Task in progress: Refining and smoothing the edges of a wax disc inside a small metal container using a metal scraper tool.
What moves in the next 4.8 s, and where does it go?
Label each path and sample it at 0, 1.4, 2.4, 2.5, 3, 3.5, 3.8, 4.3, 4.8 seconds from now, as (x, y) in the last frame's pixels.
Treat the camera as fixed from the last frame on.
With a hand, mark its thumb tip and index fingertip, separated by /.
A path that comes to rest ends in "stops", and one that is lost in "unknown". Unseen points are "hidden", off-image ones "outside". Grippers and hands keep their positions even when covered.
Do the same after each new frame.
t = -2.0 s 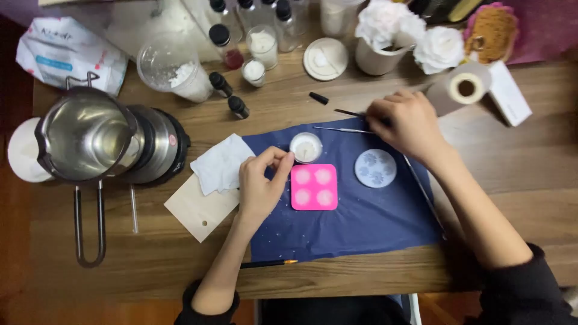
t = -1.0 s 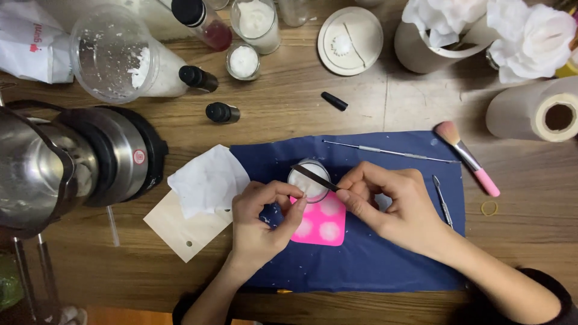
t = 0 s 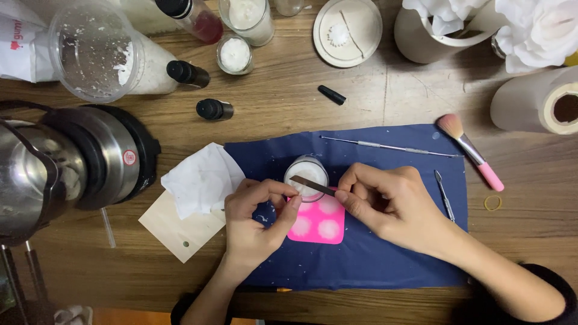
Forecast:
right hand: (344, 192)/(344, 205) (336, 202)/(346, 214) (330, 200)/(339, 211) (334, 204)/(344, 215) (335, 201)/(336, 208) (332, 199)/(333, 206) (339, 204)/(338, 210) (335, 200)/(334, 205) (335, 200)/(334, 205)

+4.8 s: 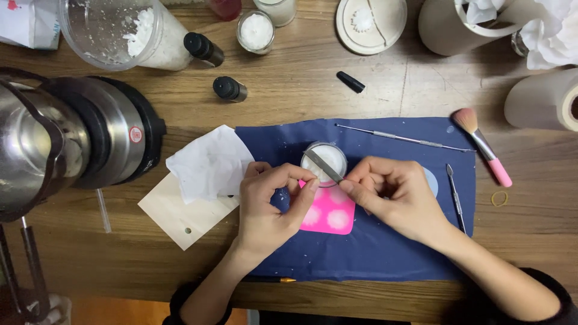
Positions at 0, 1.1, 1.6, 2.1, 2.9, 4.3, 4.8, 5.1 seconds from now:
flat metal scraper blade: (323, 166) (334, 166) (372, 145) (354, 157) (341, 167) (350, 163) (353, 177) (347, 169)
left hand: (314, 184)/(316, 185) (318, 182)/(317, 178) (320, 187)/(323, 166) (320, 181)/(316, 165) (313, 168)/(321, 166) (329, 188)/(317, 158) (319, 172)/(307, 177) (311, 173)/(310, 176)
right hand: (349, 188)/(347, 193) (357, 187)/(355, 192) (391, 169)/(389, 177) (375, 178)/(373, 185) (364, 189)/(361, 194) (367, 184)/(372, 195) (375, 193)/(380, 188) (369, 189)/(371, 198)

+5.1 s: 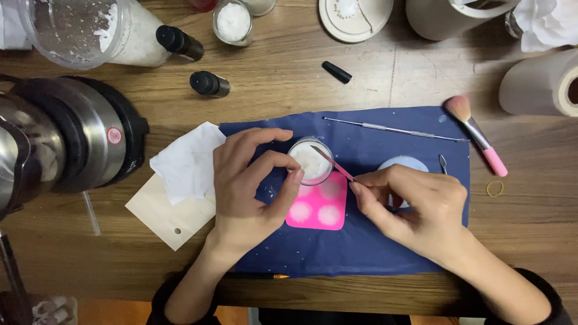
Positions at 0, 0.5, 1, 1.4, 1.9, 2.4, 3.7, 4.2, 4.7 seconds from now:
flat metal scraper blade: (333, 163) (319, 164) (315, 169) (315, 167) (334, 159) (500, 114) (376, 152) (341, 162) (343, 151)
left hand: (296, 169)/(295, 172) (294, 167)/(295, 173) (294, 167)/(297, 171) (295, 167)/(296, 172) (304, 172)/(300, 176) (332, 86)/(336, 62) (273, 282)/(272, 284) unknown
right hand: (357, 184)/(359, 193) (339, 186)/(350, 197) (336, 188)/(348, 202) (336, 189)/(346, 200) (350, 183)/(352, 192) (499, 156)/(502, 176) (397, 182)/(389, 193) (363, 189)/(357, 197) (365, 179)/(359, 187)

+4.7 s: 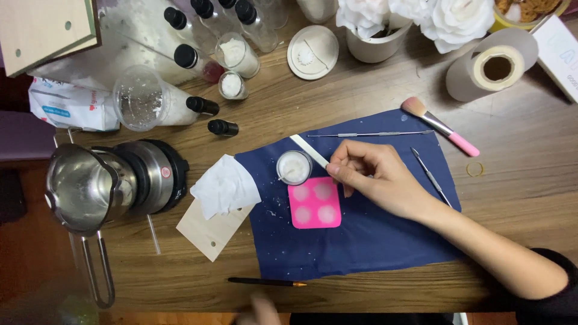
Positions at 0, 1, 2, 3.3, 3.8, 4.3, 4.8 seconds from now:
flat metal scraper blade: (311, 152) (302, 151) (300, 165) (304, 173) stops
small black pen cap: hidden (279, 175) (289, 177) (292, 173) stops
left hand: (262, 305)/(265, 305) (286, 188)/(281, 159) (298, 185)/(284, 169) (296, 178)/(290, 172) stops
right hand: (331, 170)/(330, 177) (320, 168)/(323, 176) (319, 178)/(325, 187) (321, 189)/(336, 194) (320, 189)/(335, 196) (317, 187)/(330, 195) (314, 187)/(329, 196)

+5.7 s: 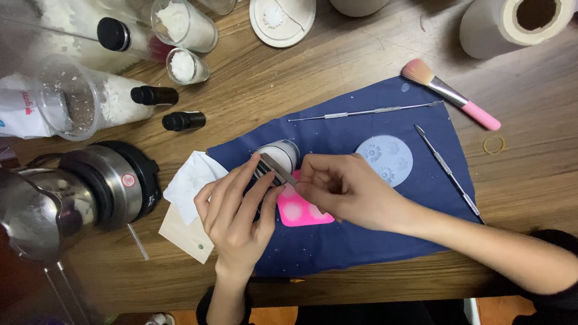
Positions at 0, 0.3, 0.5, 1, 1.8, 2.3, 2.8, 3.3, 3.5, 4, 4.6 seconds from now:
flat metal scraper blade: (278, 169) (284, 173) (277, 167) (280, 170) (316, 156) (304, 106) (295, 121) (292, 153) (289, 161) (285, 169) (281, 172)
small black pen cap: (268, 172) (268, 173) (268, 172) (269, 173) (265, 179) (233, 178) hidden hidden hidden hidden hidden
left hand: (273, 178)/(273, 176) (274, 178)/(274, 175) (274, 178)/(274, 173) (275, 178)/(274, 174) (272, 185)/(255, 172) (245, 184)/(223, 170) (255, 182)/(241, 166) (257, 180)/(256, 183) (262, 177)/(263, 179) (263, 174)/(265, 175) (266, 173)/(266, 178)
right hand: (294, 188)/(311, 200) (301, 193)/(319, 205) (293, 186)/(310, 197) (295, 191)/(314, 202) (334, 183)/(352, 192) (332, 119)/(341, 124) (318, 135)/(332, 145) (312, 171)/(321, 176) (310, 178)/(316, 182) (308, 186)/(314, 192) (304, 189)/(311, 198)

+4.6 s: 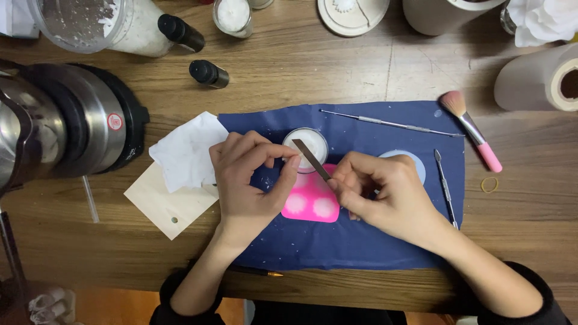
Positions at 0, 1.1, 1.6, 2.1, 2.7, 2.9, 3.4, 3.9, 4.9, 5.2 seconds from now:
right hand: (332, 183)/(338, 194) (330, 186)/(338, 197) (327, 191)/(328, 200) (326, 193)/(329, 203) (328, 195)/(329, 203) (327, 196)/(328, 203) (327, 199)/(328, 208) (321, 193)/(321, 202) (316, 199)/(318, 208) (315, 197)/(317, 206)

